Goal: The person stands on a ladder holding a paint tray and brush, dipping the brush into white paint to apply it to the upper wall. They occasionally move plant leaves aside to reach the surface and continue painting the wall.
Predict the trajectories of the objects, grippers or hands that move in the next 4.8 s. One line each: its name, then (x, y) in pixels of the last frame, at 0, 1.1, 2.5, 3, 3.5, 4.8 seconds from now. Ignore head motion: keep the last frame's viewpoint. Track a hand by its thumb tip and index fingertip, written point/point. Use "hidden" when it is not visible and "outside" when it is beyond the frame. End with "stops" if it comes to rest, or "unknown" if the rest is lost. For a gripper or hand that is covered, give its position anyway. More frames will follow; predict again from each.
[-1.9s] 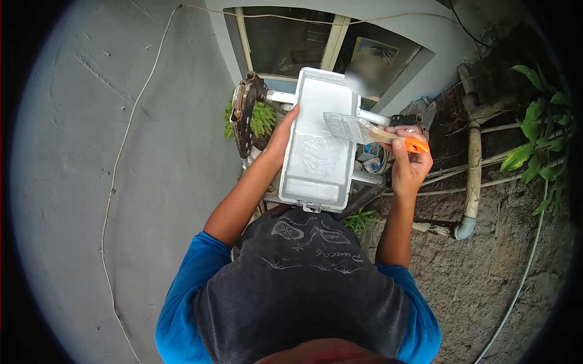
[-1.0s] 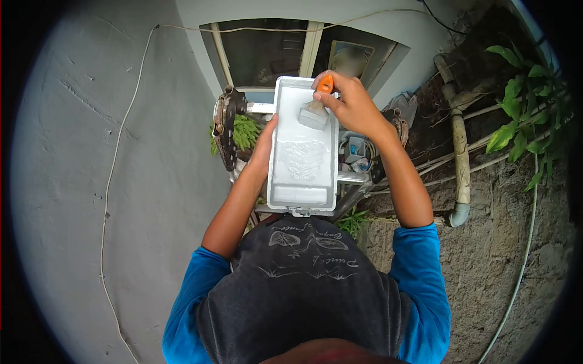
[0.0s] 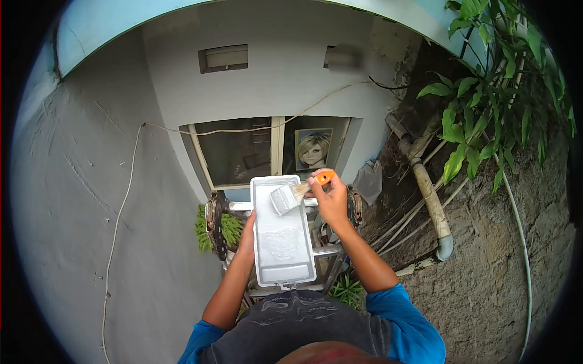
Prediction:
orange-handled paintbrush: (299, 191) (362, 102) hidden hidden hidden (415, 25)
right hand: (311, 179)/(313, 175) (391, 110)/(386, 111) (458, 5)/(455, 1) (458, 9)/(461, 10) outside (421, 37)/(419, 27)

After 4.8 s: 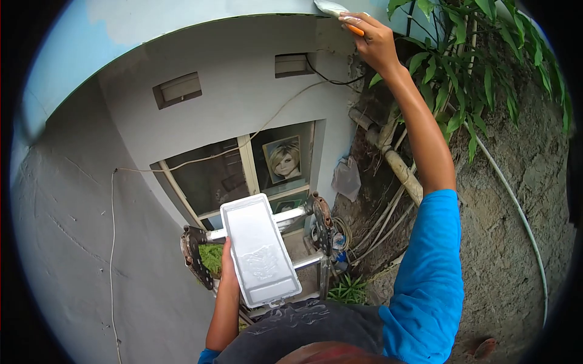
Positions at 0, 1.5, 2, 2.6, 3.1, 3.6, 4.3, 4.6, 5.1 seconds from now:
orange-handled paintbrush: (341, 15) (281, 277) stops
leafy green plant branches: (469, 50) (469, 50) (469, 50) (470, 42) (470, 38) (480, 46) (474, 52) (476, 53) (470, 52)
right hand: (351, 25)/(345, 16) (315, 292)/(291, 286) outside unknown

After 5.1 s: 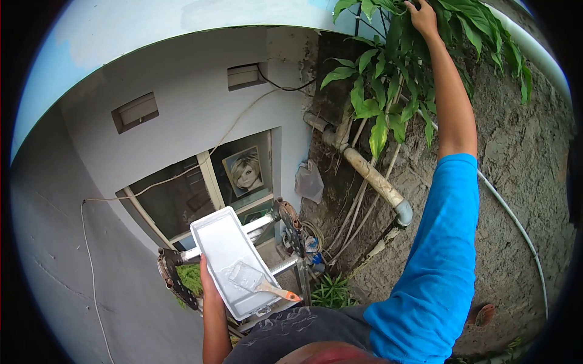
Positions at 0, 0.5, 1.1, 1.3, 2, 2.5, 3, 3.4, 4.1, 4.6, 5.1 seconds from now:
leafy green plant branches: (417, 44) (413, 36) (405, 32) (401, 28) (410, 25) (411, 31) (411, 25) (403, 13) (388, 5) (380, 10) (347, 120)
right hand: (408, 1)/outside (380, 6)/(389, 4) (360, 7)/(381, 7) (354, 7)/(373, 6) outside (388, 9)/(395, 11) outside outside outside outside (277, 233)/(258, 214)

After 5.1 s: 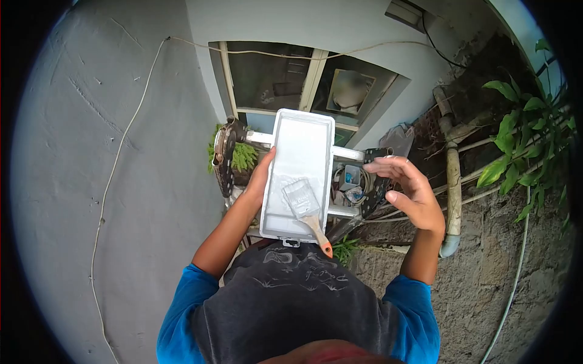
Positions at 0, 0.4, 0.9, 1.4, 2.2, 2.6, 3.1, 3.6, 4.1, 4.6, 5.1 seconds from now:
orange-handled paintbrush: (310, 217) (309, 216) (309, 218) (327, 188) (307, 216) (310, 219) (313, 218) (316, 215) (321, 215) (326, 214) (327, 212)
left hand: (275, 149)/(293, 154) (276, 147)/(295, 153) (275, 148)/(294, 154) (276, 148)/(299, 153) (275, 147)/(294, 152) (275, 148)/(293, 152) (275, 148)/(295, 151) (247, 196)/(248, 181) (214, 284)/(203, 278) (194, 298)/(183, 298) (207, 310)/(202, 321)
right hand: (385, 195)/(378, 159) (361, 233)/(355, 216) (328, 258)/(312, 245) (328, 197)/(327, 185) (317, 240)/(310, 232) (340, 240)/(334, 224) (331, 209)/(323, 207) (332, 208)/(321, 206) (336, 207)/(330, 206) (340, 205)/(334, 205) (339, 205)/(336, 206)

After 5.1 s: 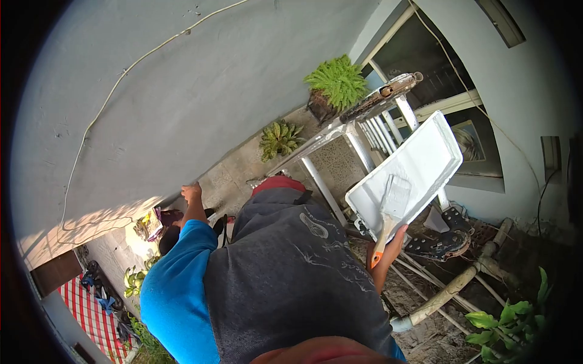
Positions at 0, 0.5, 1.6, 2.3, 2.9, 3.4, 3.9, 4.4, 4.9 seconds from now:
long-handled mini paint roller: hidden (212, 205) (194, 116) (238, 22) (241, 6) (246, 11) (248, 24) stops
left hand: (198, 181)/(183, 186) (196, 194)/(193, 199) (174, 104)/(171, 108) (164, 68)/(167, 65) (198, 66)/(203, 59) (205, 70)/(213, 66) (207, 76)/(214, 73) (216, 73)/(217, 76) (210, 76)/(215, 80)

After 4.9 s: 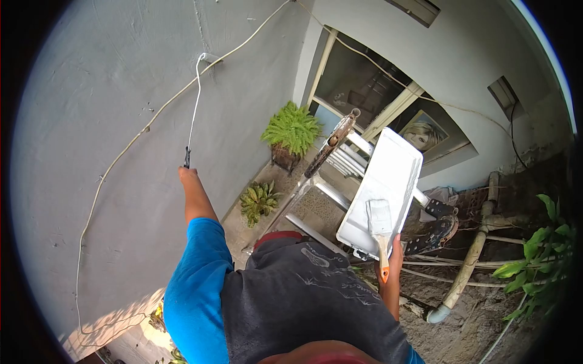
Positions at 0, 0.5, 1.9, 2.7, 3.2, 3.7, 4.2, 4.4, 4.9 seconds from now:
orange-handled paintbrush: (382, 237) (380, 235) (381, 233) (380, 236) (374, 234) (379, 233) (386, 228) (388, 226) (411, 217)
left hand: (178, 165)/(183, 167) (228, 132)/(205, 121) (370, 180)/(374, 188) (372, 178)/(374, 185) (373, 175)/(373, 183) (375, 175)/(370, 180) (374, 172)/(370, 176) (374, 173)/(365, 173) (374, 172)/(369, 166)
right hand: (400, 234)/(387, 230) (396, 234)/(385, 228) (400, 236)/(384, 232) (398, 253)/(389, 241) (373, 265)/(387, 245) (376, 259)/(386, 245) (392, 247)/(397, 238) (395, 245)/(400, 237) (425, 223)/(426, 218)

